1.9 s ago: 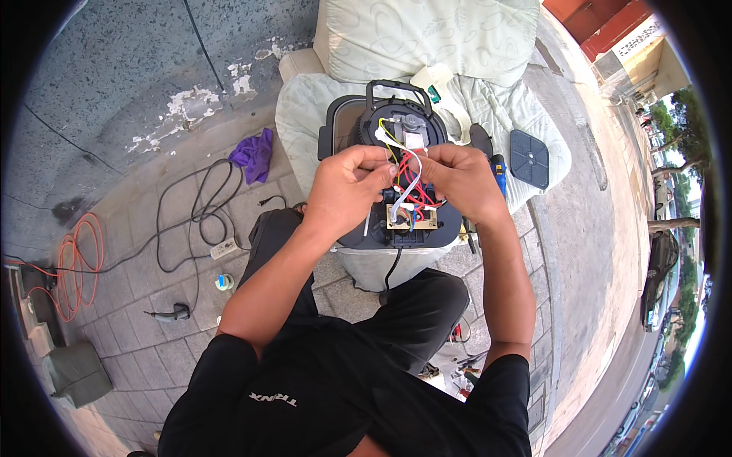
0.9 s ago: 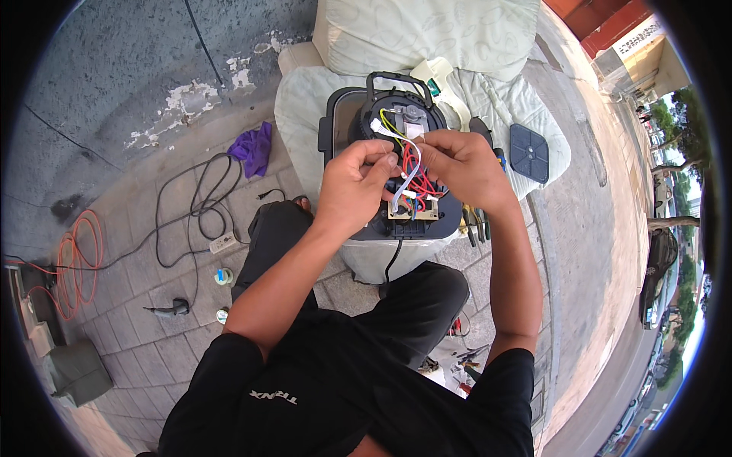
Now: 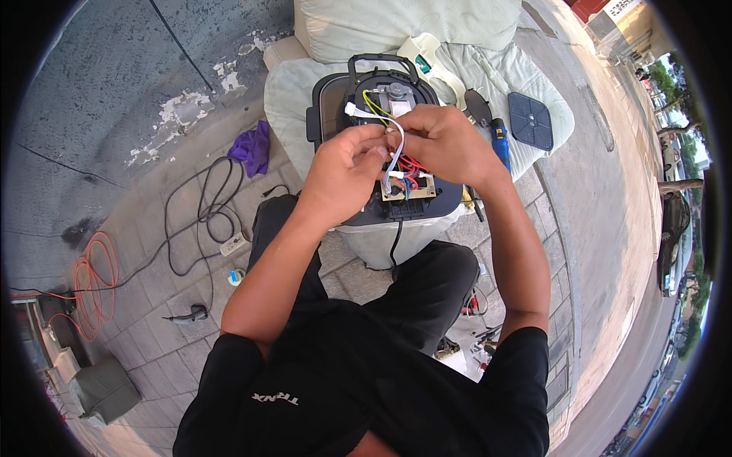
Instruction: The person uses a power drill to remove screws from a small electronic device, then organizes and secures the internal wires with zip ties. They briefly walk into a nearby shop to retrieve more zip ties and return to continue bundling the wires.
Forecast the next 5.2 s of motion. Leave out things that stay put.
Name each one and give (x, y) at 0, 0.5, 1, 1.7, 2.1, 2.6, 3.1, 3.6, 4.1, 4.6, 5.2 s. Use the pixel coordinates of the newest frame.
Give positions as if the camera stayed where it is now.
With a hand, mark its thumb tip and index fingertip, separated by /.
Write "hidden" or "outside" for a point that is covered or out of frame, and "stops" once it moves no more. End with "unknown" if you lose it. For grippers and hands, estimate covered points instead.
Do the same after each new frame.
white zip tie: (391, 135) (403, 132) (441, 134) (451, 133) (458, 125) (452, 115) (464, 116) (509, 92) (453, 176) (454, 181) (463, 183)
bundle of red and multicolored wires: (403, 158) (402, 150) (391, 145) (390, 146) (392, 146) (389, 147) (389, 146) (385, 147) (390, 149) (395, 148) (397, 152)
left hand: (386, 148)/(391, 136) (384, 145)/(391, 142) (374, 145)/(377, 144) (376, 142)/(377, 146) (396, 136)/(378, 142) (389, 143)/(378, 145) (390, 143)/(384, 144) (384, 141)/(381, 142) (380, 140)/(386, 135) (386, 139)/(390, 137) (389, 141)/(383, 140)
right hand: (398, 138)/(397, 132) (413, 130)/(405, 128) (465, 115)/(463, 105) (481, 117)/(480, 105) (486, 114)/(484, 104) (487, 101)/(478, 96) (499, 105)/(486, 106) (507, 101)/(489, 99) (400, 142)/(394, 154) (398, 137)/(409, 148) (406, 135)/(423, 150)

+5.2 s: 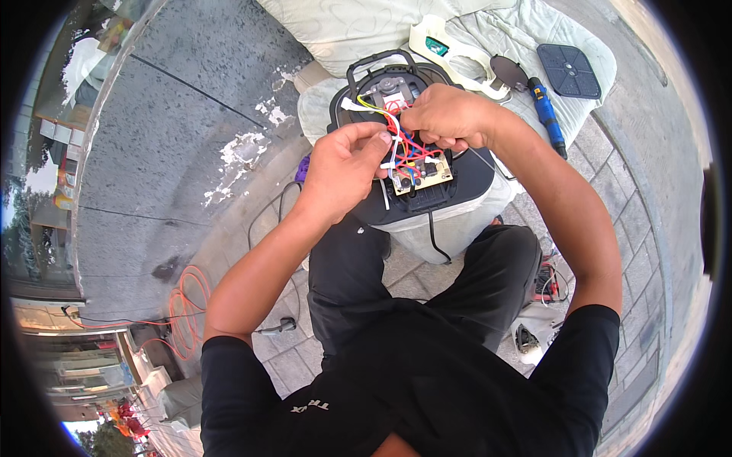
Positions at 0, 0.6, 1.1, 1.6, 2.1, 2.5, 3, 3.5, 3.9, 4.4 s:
white zip tie: (480, 157) (485, 154) (483, 155) (454, 76) (495, 74) (478, 109) (469, 123) (466, 126) (449, 131) (429, 125)
left hand: (387, 137)/(389, 137) (398, 131)/(408, 146) (413, 142)/(417, 151) (415, 141)/(419, 151) stops
right hand: (406, 125)/(426, 135) (408, 126)/(426, 135) (409, 130)/(428, 139) (443, 56)/(441, 74) (531, 63)/(513, 67) (525, 93)/(508, 96) (502, 121)/(491, 117) (502, 120)/(493, 115) (471, 120)/(464, 116) (430, 119)/(423, 116)

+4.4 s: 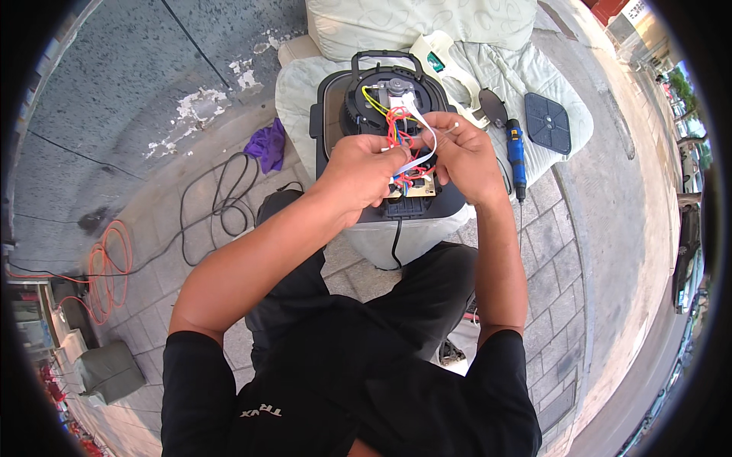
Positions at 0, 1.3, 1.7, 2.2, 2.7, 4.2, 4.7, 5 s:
white zip tie: (426, 137) hidden (373, 148) (378, 115) (409, 122) (414, 117) (397, 121) (408, 109)
left hand: (409, 150)/(412, 156) (406, 154)/(405, 161) (359, 147)/(352, 135) (365, 108)/(361, 112) (387, 123)/(392, 111) (389, 113)/(389, 119) (381, 124)/(387, 115) (391, 126)/(400, 116)
right hand: (429, 132)/(421, 126) (388, 127)/(398, 138) (390, 124)/(401, 135) (389, 123)/(400, 138) (411, 127)/(407, 124) (433, 109)/(428, 106) (429, 119)/(428, 120) (422, 104)/(412, 99)

